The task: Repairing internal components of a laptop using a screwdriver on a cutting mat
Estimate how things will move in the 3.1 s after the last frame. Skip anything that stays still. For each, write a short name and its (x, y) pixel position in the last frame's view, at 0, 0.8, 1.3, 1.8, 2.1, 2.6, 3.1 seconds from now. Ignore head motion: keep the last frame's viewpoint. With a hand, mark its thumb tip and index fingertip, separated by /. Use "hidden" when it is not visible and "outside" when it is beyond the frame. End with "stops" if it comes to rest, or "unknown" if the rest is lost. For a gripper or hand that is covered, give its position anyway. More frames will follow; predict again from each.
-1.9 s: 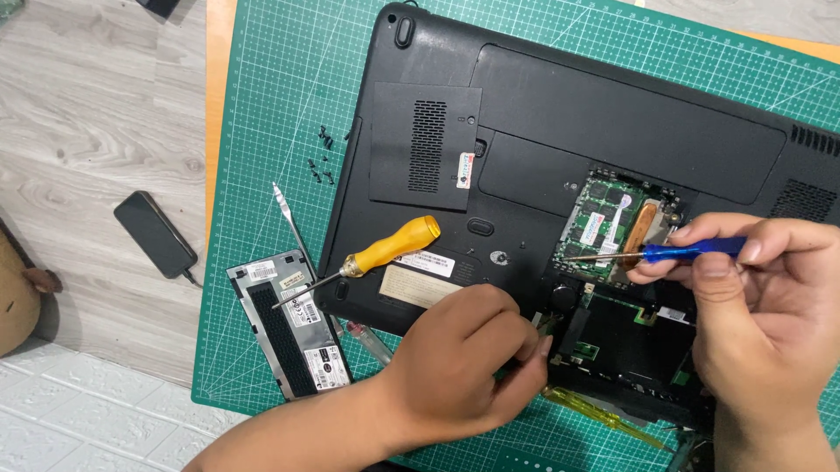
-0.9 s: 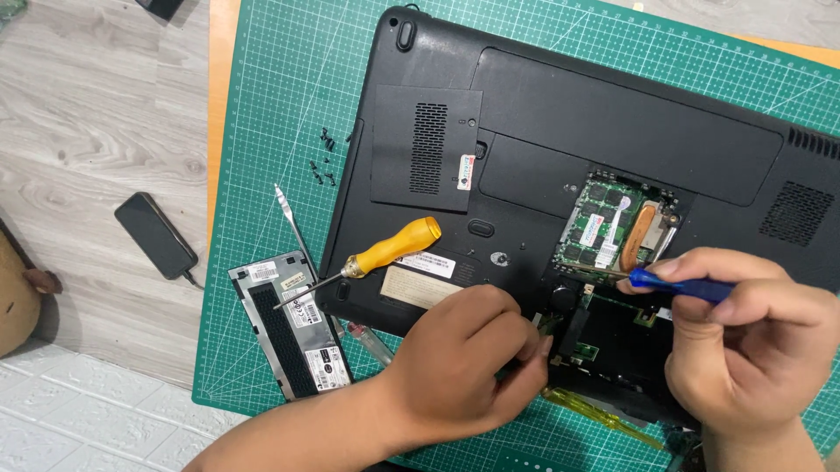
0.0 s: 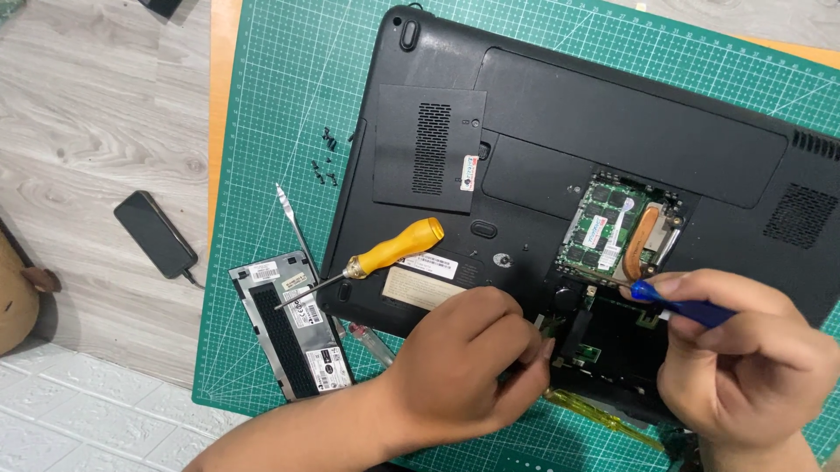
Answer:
blue-handled screwdriver: (650, 294) (637, 305) (632, 309) (643, 311) (670, 384) (686, 403) (680, 359)
left hand: (547, 349)/(524, 355) (545, 349)/(516, 358) (542, 349)/(516, 358) (544, 355)/(523, 361) (554, 375)/(574, 332) (558, 406)/(565, 378) (452, 302)/(460, 284)
right hand: (684, 305)/(710, 360) (656, 331)/(671, 369) (644, 340)/(658, 368) (645, 343)/(652, 335) (740, 417)/(753, 410) (754, 401)/(783, 403) (746, 356)/(756, 339)

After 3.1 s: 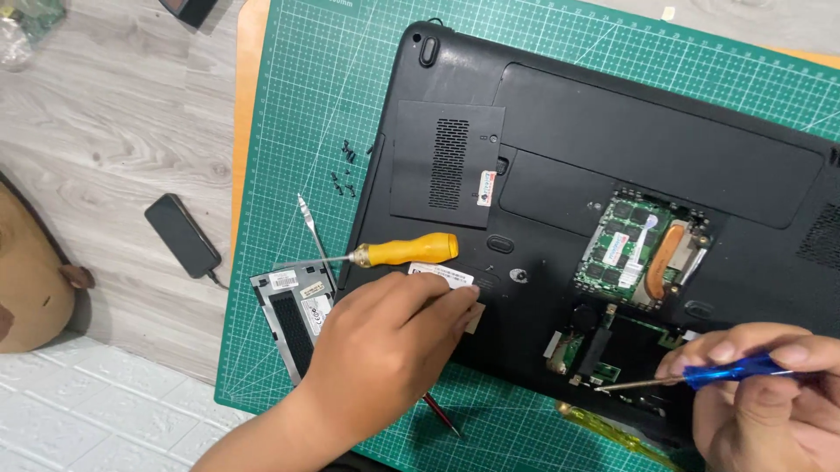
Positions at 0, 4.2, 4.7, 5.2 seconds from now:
yellow-handled screwdriver: (373, 254) (394, 260) stops
left hand: (462, 310)/(471, 293) (339, 175)/(342, 182) (342, 176)/(342, 194) (338, 180)/(350, 179)

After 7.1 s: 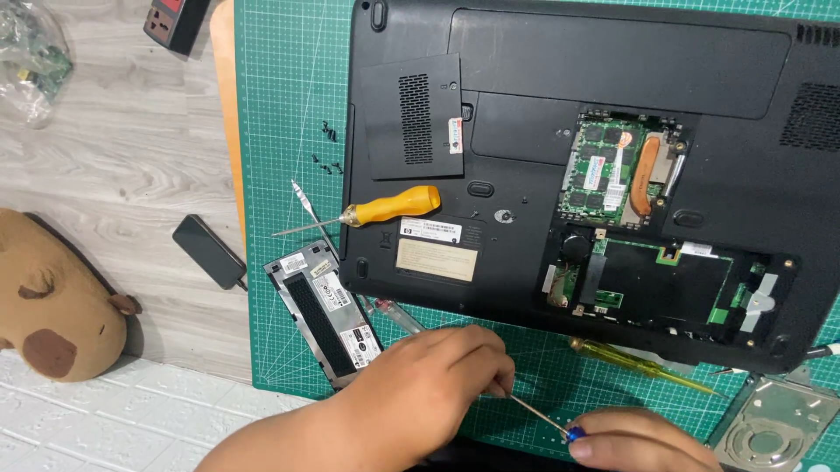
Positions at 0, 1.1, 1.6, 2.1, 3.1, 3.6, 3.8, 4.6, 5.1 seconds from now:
blue-handled screwdriver: (575, 435) (618, 391) (662, 401) (755, 323) (702, 280) (725, 270) (718, 268) (727, 268) (734, 263)
left hand: (479, 396)/(504, 386) (506, 359)/(517, 330) (515, 406)/(519, 376) (542, 406)/(551, 397) (558, 431)/(574, 406) (553, 422)/(569, 398) stops
right hand: outside/(570, 440) (661, 426)/(677, 413) (701, 425)/(752, 407) outside (766, 295)/(778, 306) (800, 295)/(783, 279) (793, 285)/(761, 272) (798, 284)/(765, 266) (799, 280)/(767, 260)

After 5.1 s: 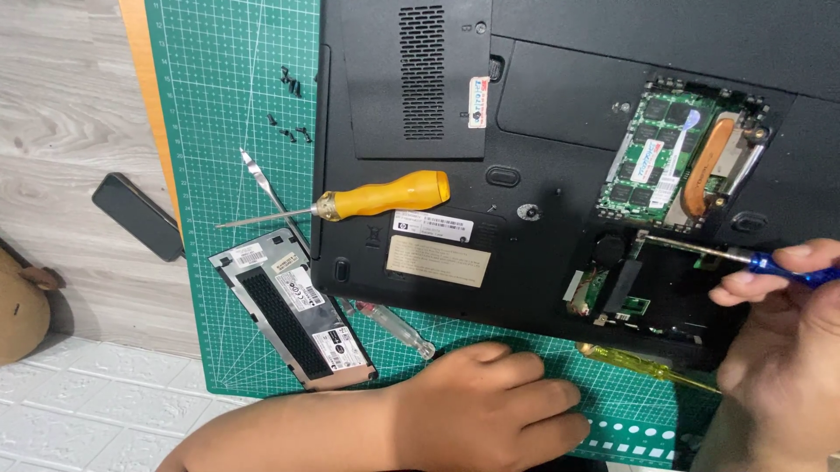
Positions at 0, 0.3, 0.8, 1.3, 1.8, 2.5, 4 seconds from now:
blue-handled screwdriver: (761, 264) (763, 273) (751, 298) (724, 319) (719, 316) (734, 292) (756, 246)
right hand: outside/(794, 261) outside/(800, 273) (828, 343)/(781, 307) (742, 397)/(770, 374) (717, 343)/(764, 386) (727, 340)/(737, 276) (802, 261)/outside

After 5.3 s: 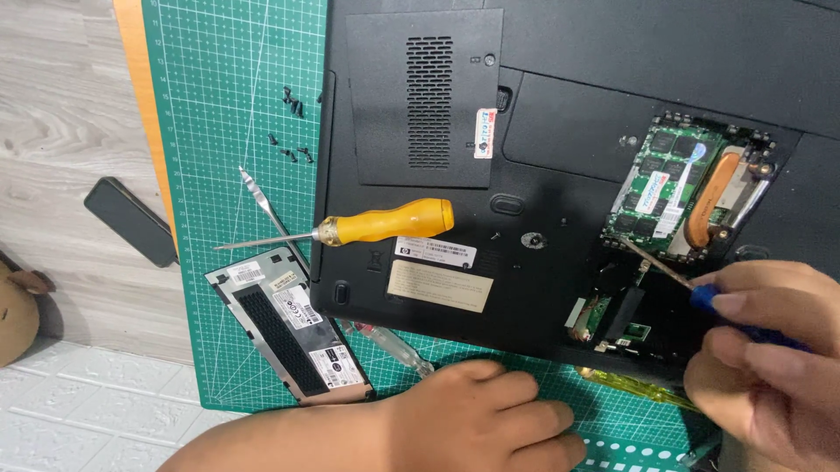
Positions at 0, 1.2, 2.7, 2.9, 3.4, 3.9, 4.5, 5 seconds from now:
blue-handled screwdriver: (707, 298) (674, 322) (725, 290) (720, 285) (708, 304) (699, 308) (696, 288) (692, 297)
left hand: outside/(584, 445) (562, 461)/(580, 445) (556, 471)/(582, 446) (556, 466)/(579, 445) (557, 465)/(580, 443) (557, 468)/(583, 445) outside/(584, 450) (574, 471)/(609, 448)
right hand: (710, 337)/(758, 347) (649, 386)/(637, 400) (719, 307)/(752, 286) (723, 307)/(747, 281) (697, 335)/(720, 315) (693, 390)/(712, 377) (700, 361)/(706, 296) (683, 342)/(700, 271)

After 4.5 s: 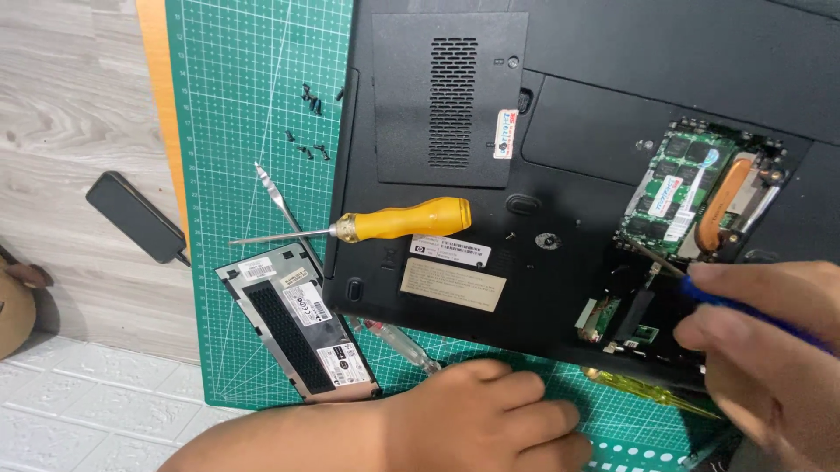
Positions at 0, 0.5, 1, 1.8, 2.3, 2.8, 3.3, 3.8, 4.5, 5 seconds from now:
blue-handled screwdriver: (698, 287) (698, 294) (757, 313) outside (830, 250) (827, 255) (834, 253) (809, 301) outside (790, 261)
left hand: outside/(589, 444) (584, 459)/(619, 436) (682, 283)/(712, 251) (686, 363)/(676, 305) (698, 323)/(694, 307) (682, 313)/(674, 306) (664, 300)/(673, 291) (664, 294)/(677, 289) (668, 291)/(686, 283) (640, 294)/(668, 278)
right hand: (701, 359)/(709, 295) (688, 337)/(706, 268) (724, 345)/(773, 284) outside outside outside outside outside outside (839, 266)/outside

